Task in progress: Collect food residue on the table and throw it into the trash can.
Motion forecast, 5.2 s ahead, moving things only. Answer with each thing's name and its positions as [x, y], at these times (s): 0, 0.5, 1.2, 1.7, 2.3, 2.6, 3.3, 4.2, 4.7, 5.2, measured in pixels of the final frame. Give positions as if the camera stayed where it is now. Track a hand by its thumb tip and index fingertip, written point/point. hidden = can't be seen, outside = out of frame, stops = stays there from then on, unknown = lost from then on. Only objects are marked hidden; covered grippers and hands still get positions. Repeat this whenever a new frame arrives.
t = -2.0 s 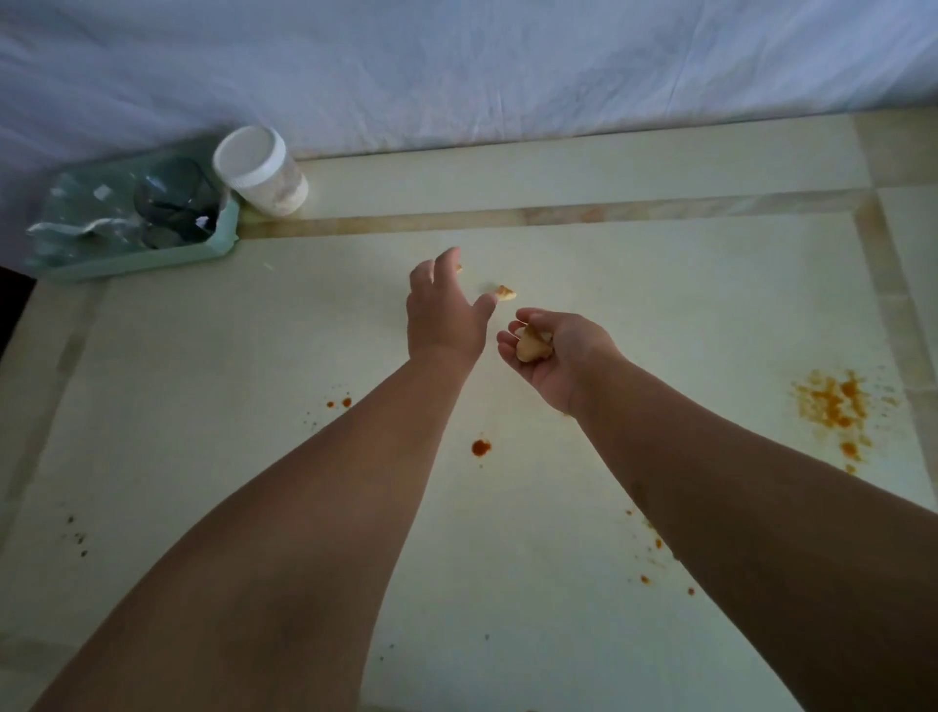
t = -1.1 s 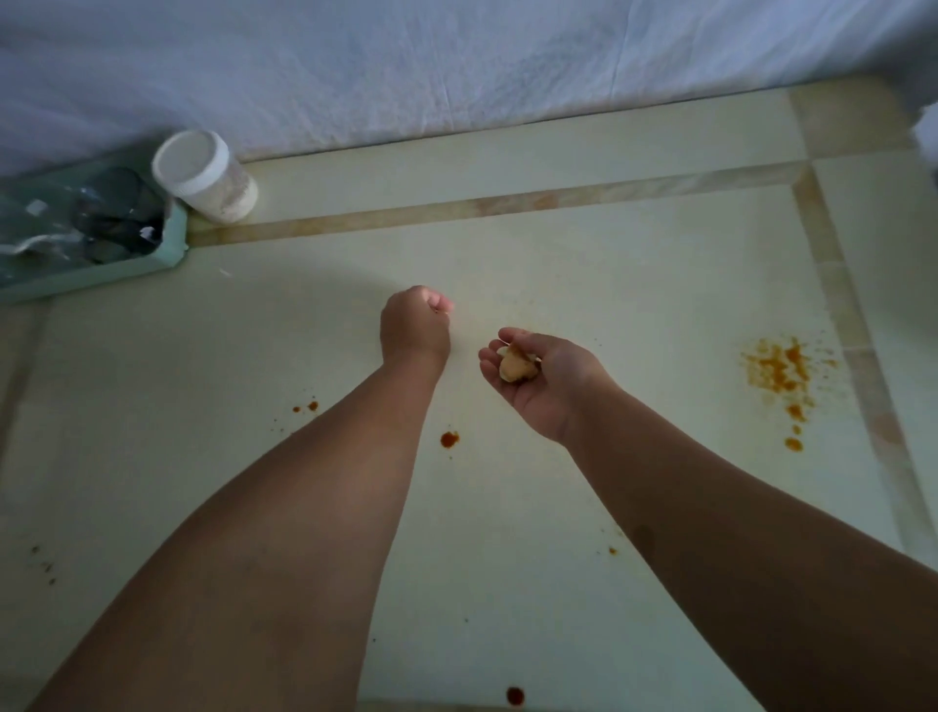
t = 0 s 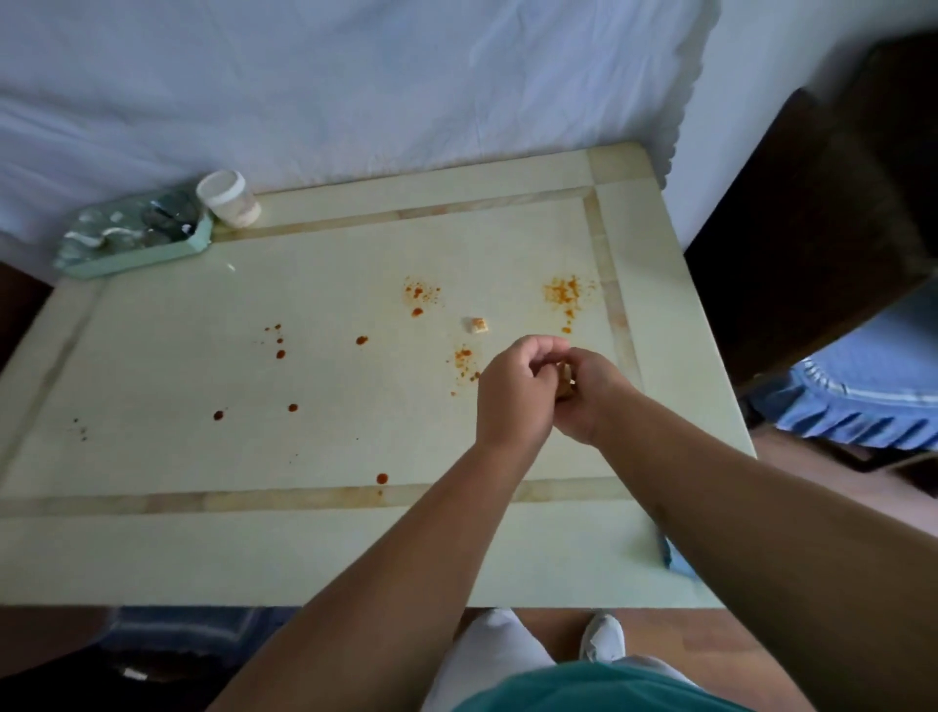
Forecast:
handful of food scraps: [564, 380] [617, 420] [643, 401] [605, 384] [575, 379] [592, 385] [640, 429] [596, 548] [585, 600] [497, 603]
left hand: [544, 369]/[568, 343] [594, 420]/[619, 393] [535, 384]/[542, 368] [499, 336]/[497, 316] [477, 333]/[490, 317] [482, 331]/[490, 324] [634, 399]/[630, 384] [527, 564]/[524, 541] [535, 584]/[530, 549] [467, 608]/[480, 570]
right hand: [548, 361]/[539, 356] [611, 408]/[587, 400] [624, 380]/[617, 378] [595, 372]/[589, 362] [566, 369]/[563, 357] [584, 375]/[581, 365] [615, 401]/[604, 401] [571, 526]/[573, 532] [565, 573]/[556, 573] [478, 575]/[458, 580]

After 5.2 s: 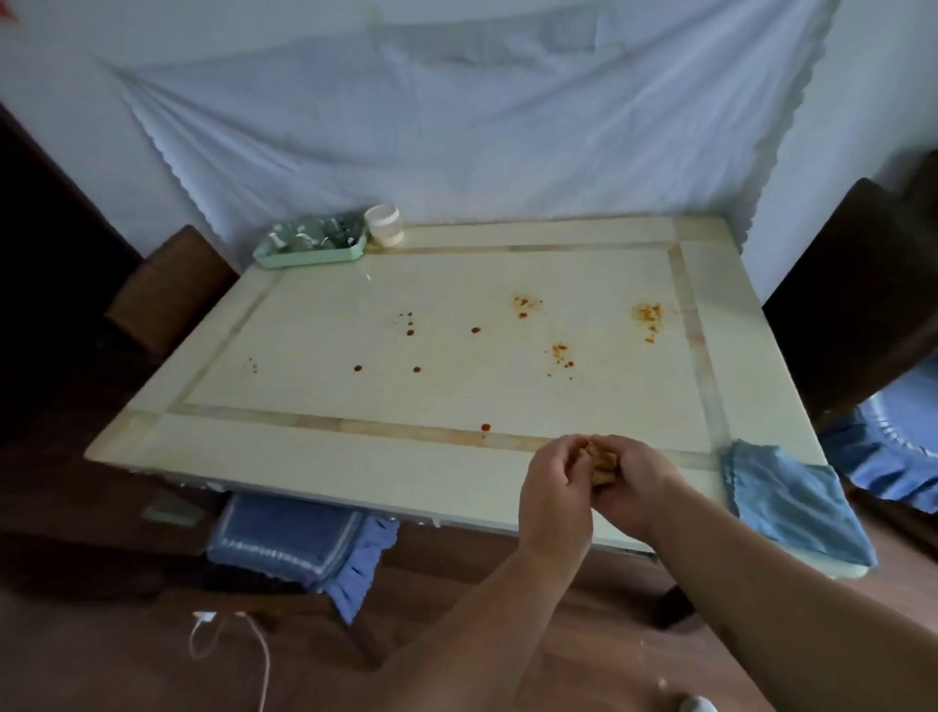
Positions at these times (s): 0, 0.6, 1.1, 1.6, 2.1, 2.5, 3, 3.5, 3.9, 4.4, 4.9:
handful of food scraps: [601, 464] [520, 439] [538, 453] [765, 511] outside outside outside hidden hidden hidden hidden
left hand: [583, 453]/[590, 437] [505, 440]/[515, 421] [535, 452]/[519, 414] [717, 476]/[705, 427] outside outside unknown
right hand: [588, 443]/[573, 444] [517, 422]/[495, 429] [528, 431]/[500, 440] [706, 447]/[678, 446] outside outside outside unknown

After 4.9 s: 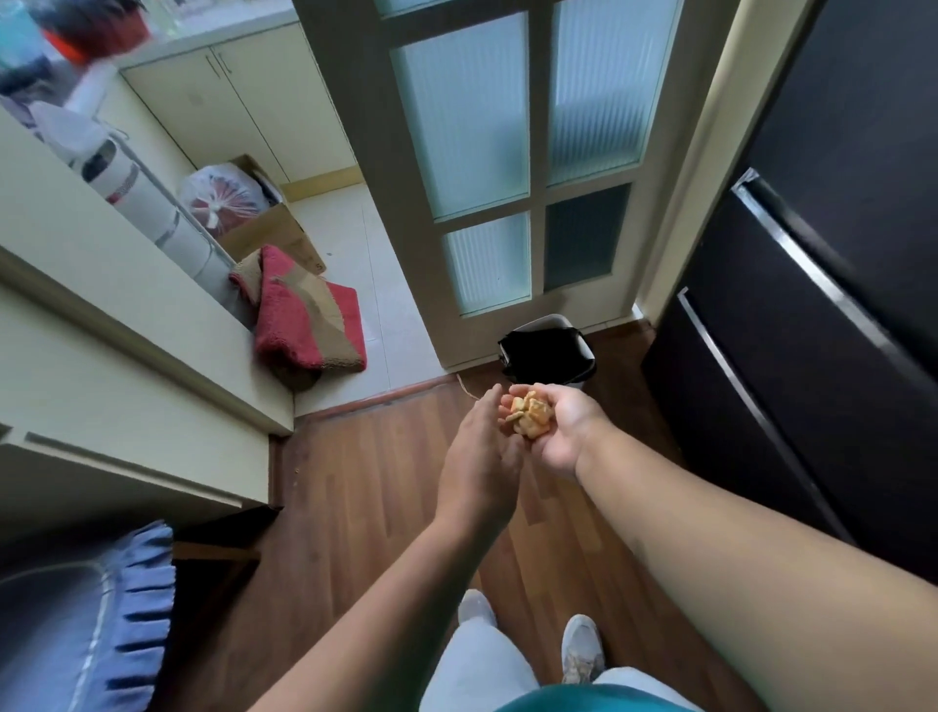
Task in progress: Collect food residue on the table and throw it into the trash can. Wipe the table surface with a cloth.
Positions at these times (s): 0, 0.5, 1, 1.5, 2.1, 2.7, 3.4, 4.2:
handful of food scraps: [529, 414] [542, 322] [553, 297] [575, 269] [554, 262] hidden hidden hidden
left hand: [524, 429]/[501, 375] [493, 313]/[491, 284] [524, 288]/[539, 269] [550, 266]/[552, 253] [535, 258]/[530, 251] [417, 183]/[430, 182] outside outside
right hand: [532, 389]/[512, 393] [547, 303]/[529, 302] [559, 278]/[543, 278] [575, 253]/[563, 253] [561, 239]/[559, 254] [409, 178]/[409, 185] outside outside

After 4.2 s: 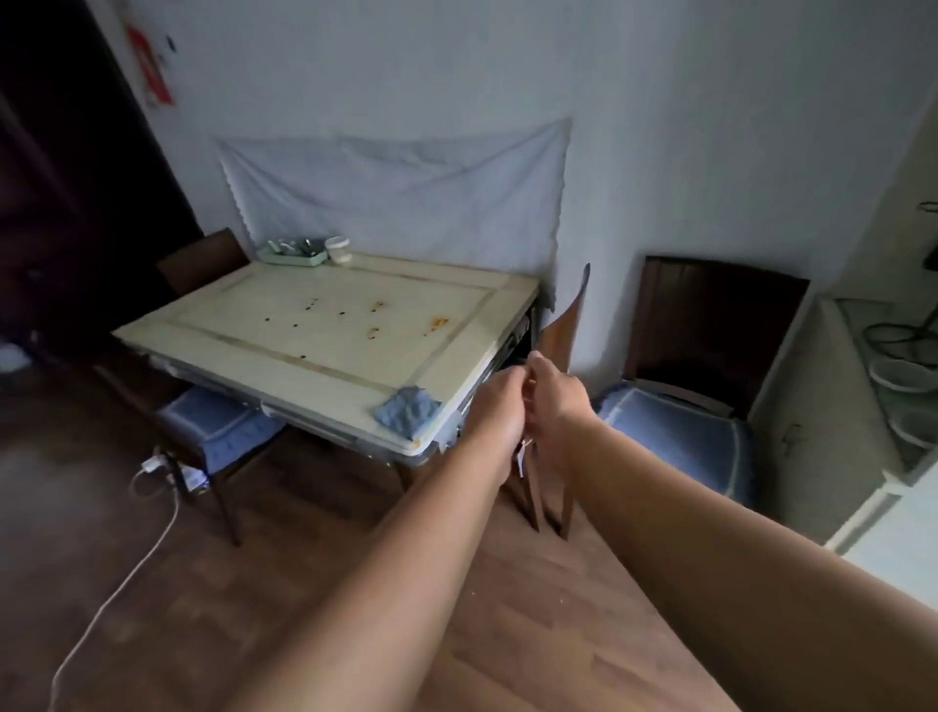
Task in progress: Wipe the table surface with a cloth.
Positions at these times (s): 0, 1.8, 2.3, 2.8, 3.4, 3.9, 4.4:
blue cloth: [406, 411] [406, 411] [406, 411] [407, 411] [366, 383] [238, 368] [168, 361]
left hand: [524, 373]/[550, 390] [362, 352]/[369, 356] [390, 391]/[379, 393] [403, 403]/[389, 421] [357, 378]/[361, 387] [234, 371]/[241, 369] [167, 362]/[180, 365]
right hand: [532, 359]/[519, 390] [370, 344]/[360, 357] [406, 350]/[404, 356] [414, 368]/[412, 374] [369, 355]/[369, 367] [244, 346]/[242, 365] [161, 349]/[167, 361]

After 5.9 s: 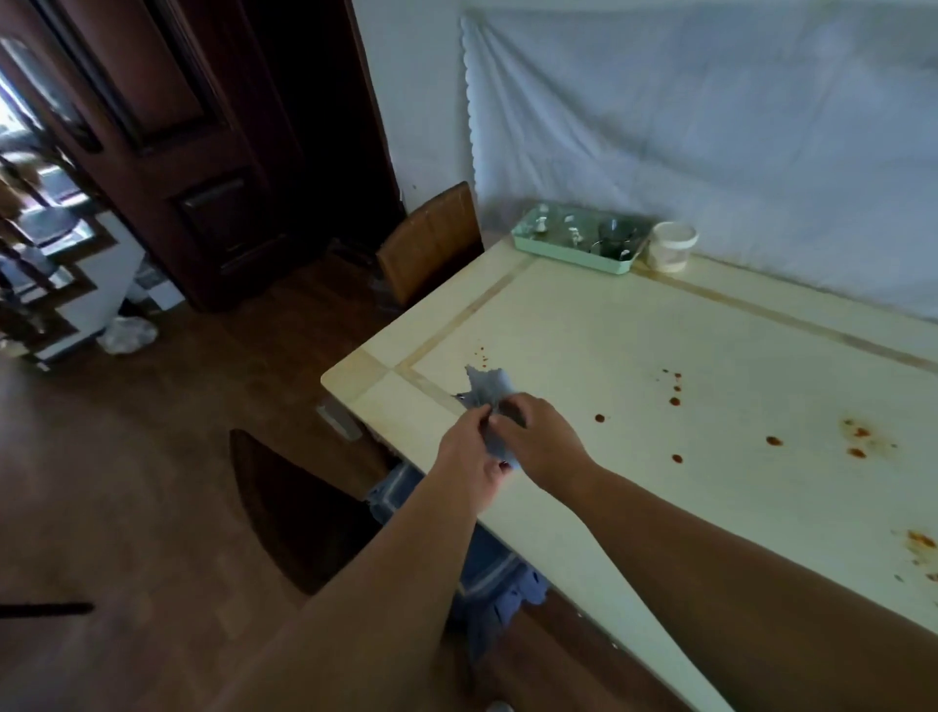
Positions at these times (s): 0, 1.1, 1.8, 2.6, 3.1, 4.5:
blue cloth: [491, 407] [484, 374] [477, 404] [450, 352] [478, 345] [483, 378]
left hand: [493, 412]/[500, 412] [477, 394]/[487, 390] [426, 370]/[402, 353] stops
right hand: [494, 418]/[495, 426] [497, 411]/[480, 371] [447, 437]/[444, 402] [428, 374]/[424, 353] [452, 358]/[463, 334] [456, 395]/[467, 367]

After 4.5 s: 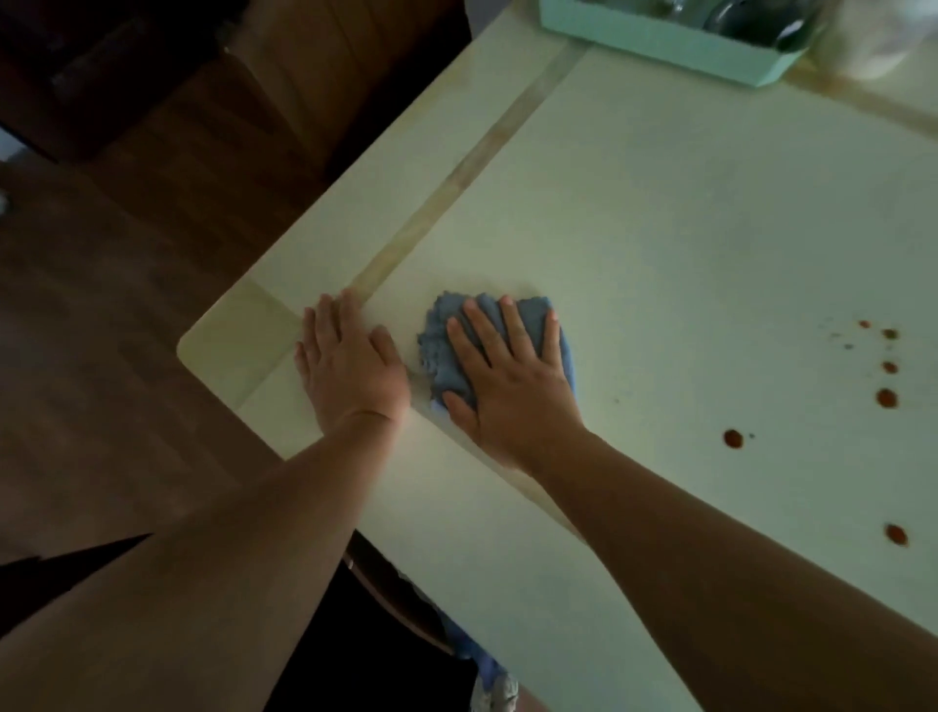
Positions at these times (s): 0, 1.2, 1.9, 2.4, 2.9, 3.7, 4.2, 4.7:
blue cloth: [497, 352] [712, 377] [758, 394] [727, 538] [771, 540] [848, 591] [883, 550] [872, 469]
left hand: [372, 328]/[340, 293] [596, 374]/[559, 321] [595, 373]/[561, 322] [592, 374]/[560, 324] [699, 416]/[689, 355] [732, 424]/[713, 354] [737, 417]/[722, 352] [763, 353]/[708, 296]
right hand: [445, 392]/[461, 321] [644, 386]/[688, 326] [687, 402]/[733, 343] [650, 548]/[699, 475] [679, 531]/[733, 468] [749, 583]/[846, 524] [793, 544]/[860, 478] [791, 480]/[828, 406]

